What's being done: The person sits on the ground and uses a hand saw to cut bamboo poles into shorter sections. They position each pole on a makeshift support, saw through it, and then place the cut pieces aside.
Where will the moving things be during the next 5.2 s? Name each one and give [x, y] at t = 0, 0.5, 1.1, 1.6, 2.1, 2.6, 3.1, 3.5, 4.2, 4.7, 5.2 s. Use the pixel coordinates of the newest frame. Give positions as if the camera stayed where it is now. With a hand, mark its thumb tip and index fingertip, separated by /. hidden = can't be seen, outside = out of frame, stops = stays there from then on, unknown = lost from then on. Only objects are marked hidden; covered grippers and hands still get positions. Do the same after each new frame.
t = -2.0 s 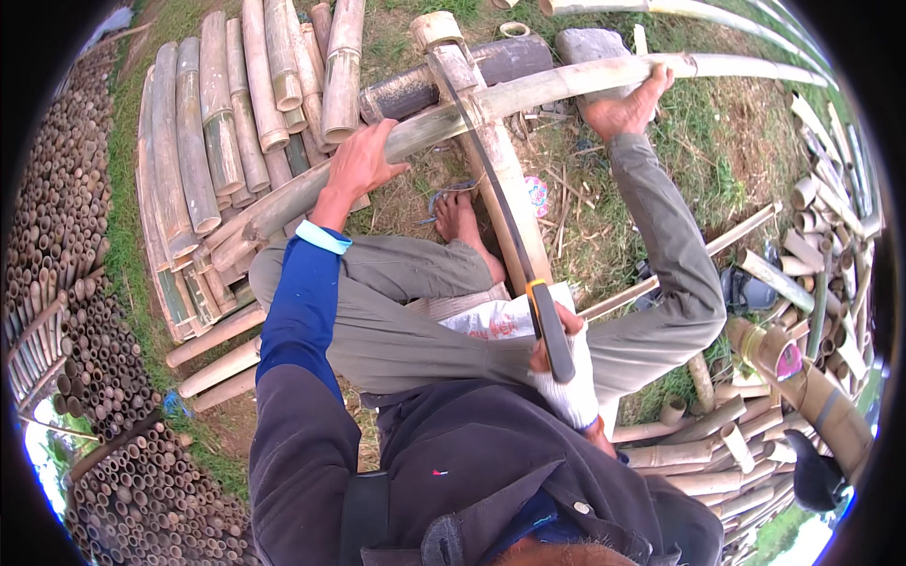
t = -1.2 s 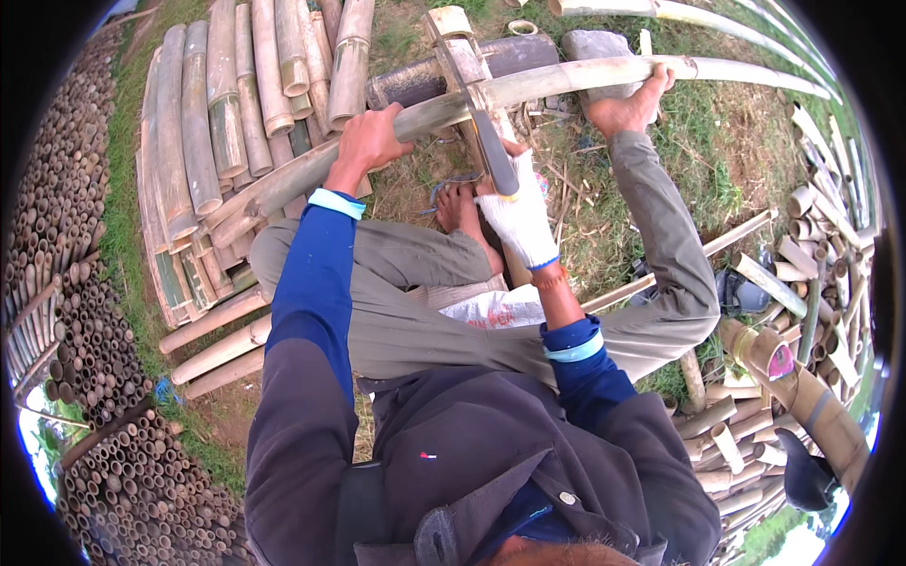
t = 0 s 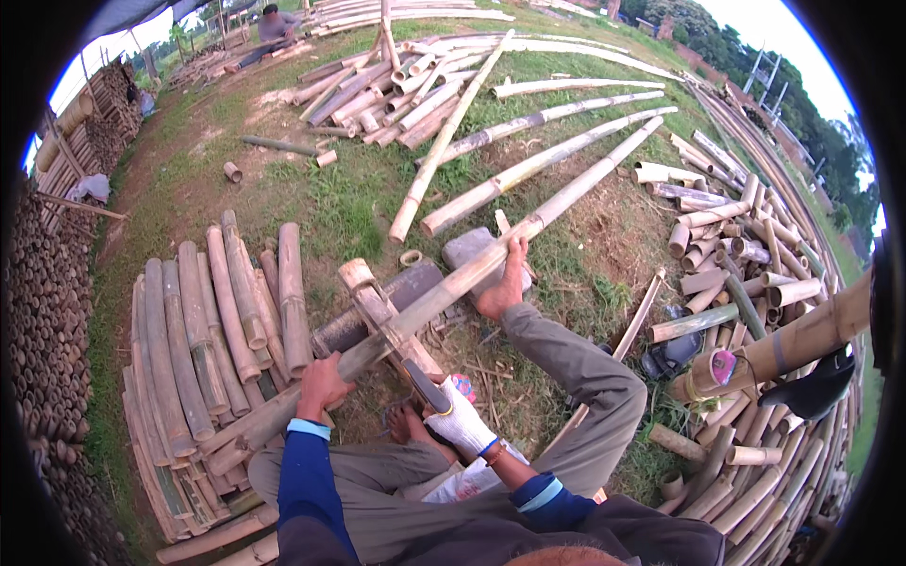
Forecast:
hand saw with orange and black handle: [408, 368] [391, 344] [387, 337] [390, 341] [393, 348] [426, 366] [451, 395] [472, 419] [446, 393] [466, 422] [462, 431]
long bamboo pole: [467, 276] [448, 287] [442, 294] [440, 295] [433, 299] [455, 295] [445, 298] [432, 308] [459, 289] [452, 291] [444, 295]
right hand: [431, 418]/[434, 385] [422, 398]/[420, 368] [412, 391]/[413, 361] [416, 395]/[416, 364] [424, 401]/[425, 369] [448, 418]/[446, 391] [471, 428]/[473, 402] [507, 470]/[509, 450] [469, 435]/[468, 405] [496, 464]/[490, 437] [488, 468]/[487, 438]

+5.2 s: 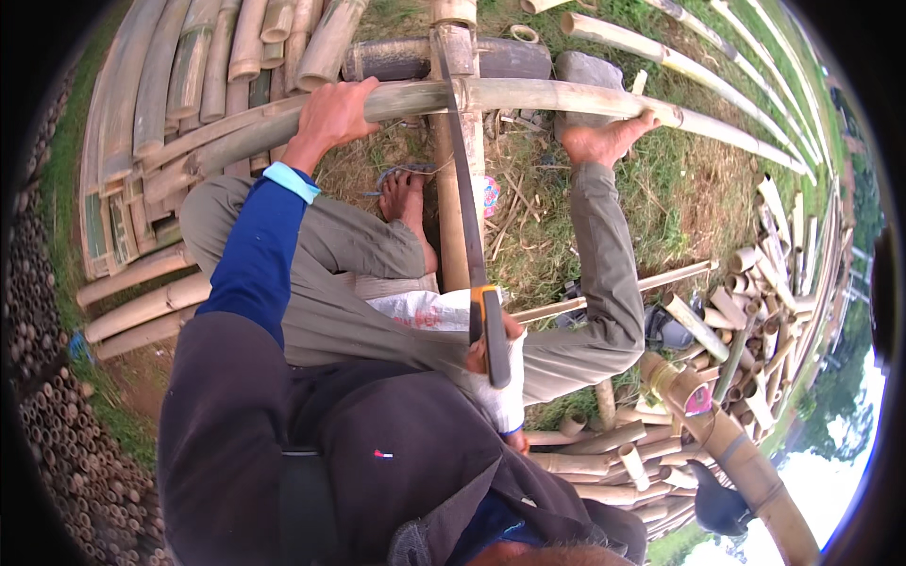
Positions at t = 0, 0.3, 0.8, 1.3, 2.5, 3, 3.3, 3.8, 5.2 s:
hand saw with orange and black handle: [474, 255] [461, 93] [468, 89] [465, 161] [451, 106] [443, 119] [459, 219] [445, 160] [477, 224]
long bamboo pole: [552, 95] [569, 92] [577, 96] [603, 102] [613, 103] [596, 93] [598, 89] [563, 85] [574, 103]
left hand: [375, 121]/[373, 91] [378, 118]/[381, 85] [377, 111]/[381, 79] [368, 122]/[368, 85] [419, 116]/[415, 80] [414, 118]/[411, 82] [411, 116]/[406, 82] [407, 110]/[404, 76] [415, 115]/[413, 83]
right hand: [475, 316]/[495, 282] [455, 183]/[475, 152] [449, 170]/[477, 139] [450, 218]/[465, 191] [441, 171]/[466, 143] [438, 195]/[462, 161] [446, 308]/[472, 267] [449, 228]/[468, 191] [465, 274]/[482, 238]

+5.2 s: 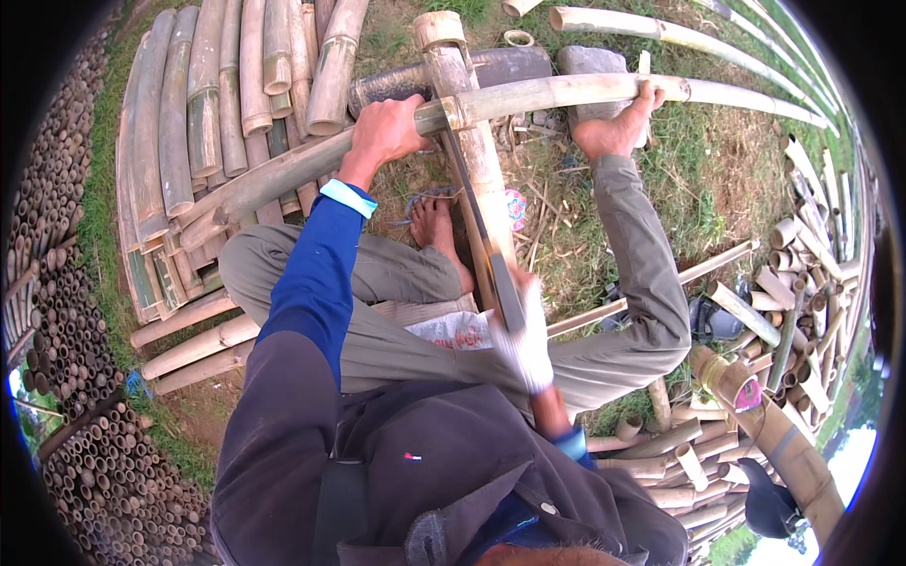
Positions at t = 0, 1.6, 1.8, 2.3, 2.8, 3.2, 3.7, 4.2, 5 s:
hand saw with orange and black handle: [484, 238] [479, 264] [443, 143] [457, 197] [474, 250] [468, 241] [453, 211] [447, 178] [456, 180]
long bamboo pole: [552, 91] [534, 88] [549, 91] [545, 95] [533, 90] [530, 86] [533, 87] [542, 88] [649, 111]
left hand: [403, 145]/[392, 115] [398, 150]/[390, 123] [407, 141]/[401, 113] [402, 139]/[394, 112] [401, 139]/[392, 110] [393, 134]/[386, 108] [395, 130]/[388, 98] [393, 130]/[386, 101] [377, 145]/[356, 76]
right hand: [484, 289]/[492, 251] [492, 339]/[504, 302] [452, 213]/[466, 177] [462, 253]/[476, 219] [484, 302]/[495, 265] [475, 299]/[489, 257] [475, 272]/[483, 238] [458, 247]/[469, 208] [466, 246]/[474, 206]

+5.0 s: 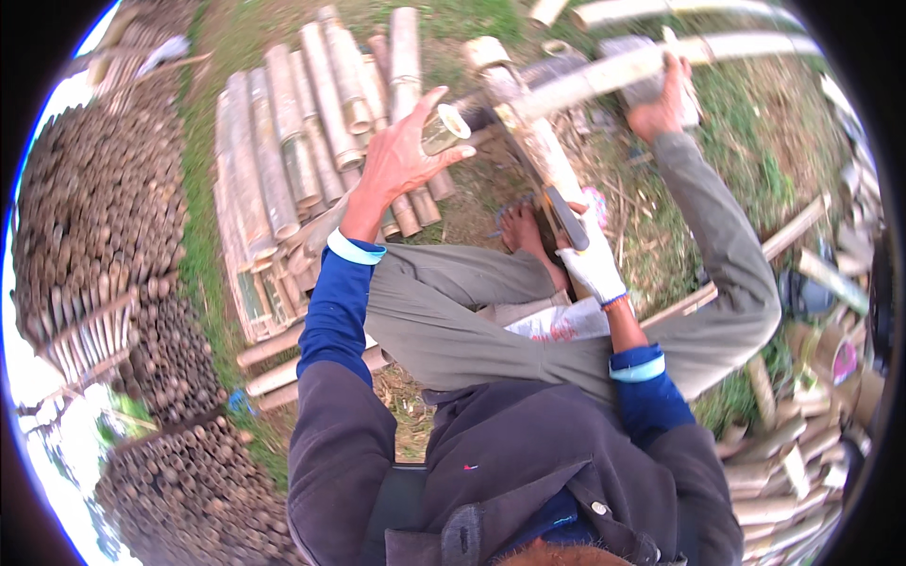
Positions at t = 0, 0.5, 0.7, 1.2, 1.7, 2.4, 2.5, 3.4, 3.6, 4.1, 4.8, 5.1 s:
hand saw with orange and black handle: [545, 184] [533, 170] [531, 168] [533, 160] [528, 170] [779, 163] [810, 191] [773, 200] [774, 209] [761, 219] [760, 229] [766, 227]
long bamboo pole: [651, 59] [651, 59] [651, 59] [651, 59] [651, 59] [651, 59] [651, 59] [651, 59] [651, 59] [681, 52] [690, 51] [679, 59]
short bamboo section: [382, 181] [196, 222] [167, 216] [263, 152] [304, 115] [311, 127] stops
thin bamboo measuring strip: [367, 194] [367, 194] [367, 194] [367, 194] [367, 194] [360, 201] [356, 207] [414, 133] [501, 103] [588, 79] [598, 76] [578, 90]
left hand: [467, 151]/[440, 95] [132, 122]/[104, 118] unknown
right hand: [561, 245]/[564, 207] [573, 232]/[573, 198] [572, 232]/[571, 199] [576, 232]/[573, 198] [571, 235]/[570, 202] [775, 231]/[788, 221] [795, 223]/[808, 217] [743, 228]/[761, 223] [750, 232]/[764, 228] [744, 240]/[758, 231] [738, 240]/[760, 225] [749, 241]/[766, 230]

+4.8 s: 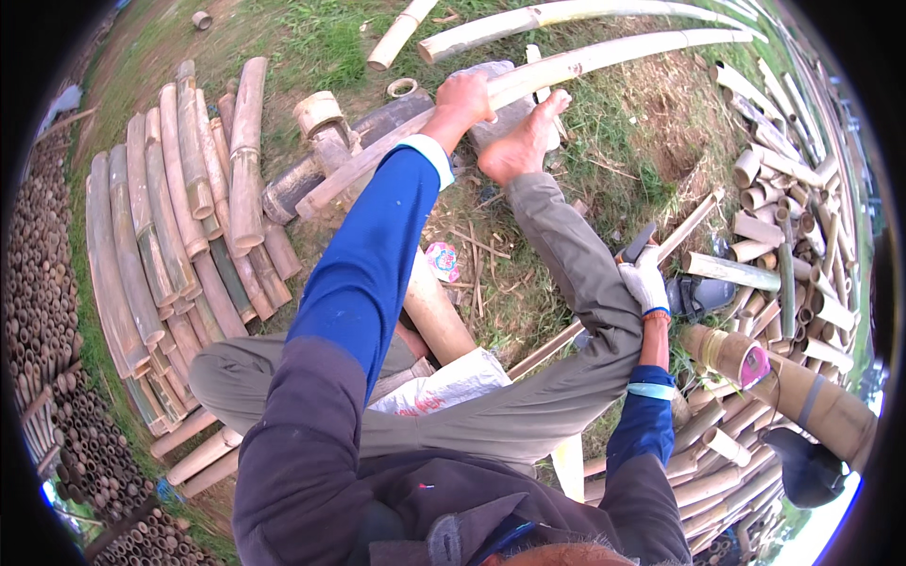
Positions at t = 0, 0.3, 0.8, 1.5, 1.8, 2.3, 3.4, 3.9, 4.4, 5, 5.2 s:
hand saw with orange and black handle: [641, 241] [649, 236] [661, 208] [679, 211] [435, 206] [373, 288] [362, 268] [323, 224] [323, 208] [335, 225] [402, 322]
long bamboo pole: [545, 72] [536, 82] [361, 192] [371, 185] [379, 177] [385, 164] [392, 152] [455, 115] [449, 121] [391, 148] [377, 153]
thin bamboo measuring strip: [432, 120] [415, 137] [236, 293] [229, 294] [242, 285] [218, 307] [213, 304] [217, 297] [213, 297] stops
left hand: [489, 116]/[479, 81] [489, 125]/[481, 101] [330, 237]/[323, 193] [313, 253]/[293, 209] [342, 223]/[332, 179] [312, 249]/[293, 210] [316, 245]/[299, 206] [316, 242]/[300, 201] stops
right hand: [616, 256]/[641, 235] [630, 254]/[650, 239] [639, 242]/[650, 232] [678, 278]/[670, 265] [508, 291]/[527, 252] [388, 343]/[394, 289] [379, 323]/[379, 279] [344, 281]/[347, 239] [338, 275]/[352, 228] [361, 286]/[360, 241] [436, 375]/[431, 337]

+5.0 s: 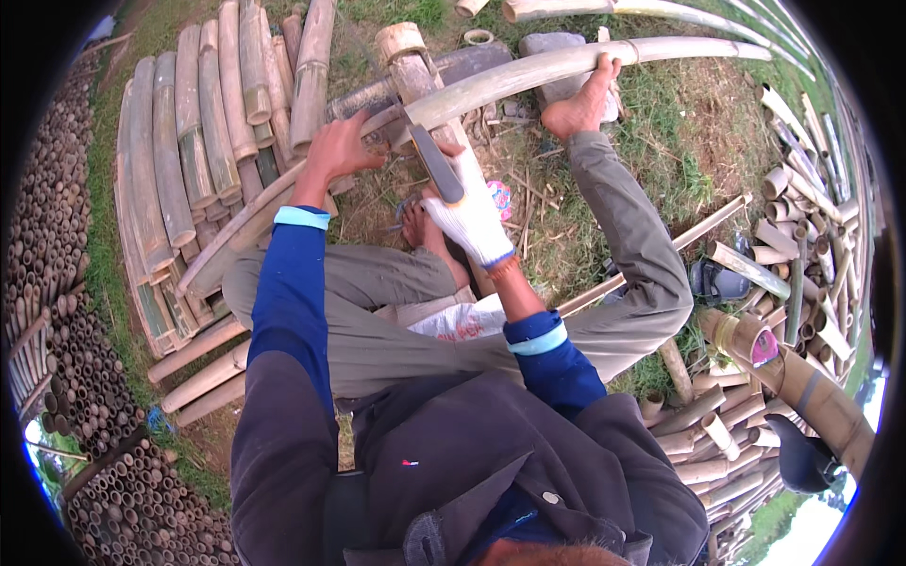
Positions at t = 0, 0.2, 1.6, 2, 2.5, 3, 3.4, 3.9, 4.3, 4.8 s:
hand saw with orange and black handle: [422, 139] [469, 242] [419, 125] [481, 258] [478, 266] [472, 252] [411, 130] [426, 133] [480, 259] [480, 263]
long bamboo pole: [503, 79] [494, 82] [500, 77] [493, 82] [474, 87] [502, 75] [522, 68] [514, 76] [499, 78] [486, 84]
right hand: [436, 201]/[444, 159] [493, 299]/[497, 260] [426, 189]/[437, 149] [501, 315]/[506, 279] [507, 331]/[510, 289] [479, 312]/[489, 267] [427, 191]/[439, 160] [437, 193]/[448, 155] [496, 322]/[503, 281] [500, 321]/[507, 288]

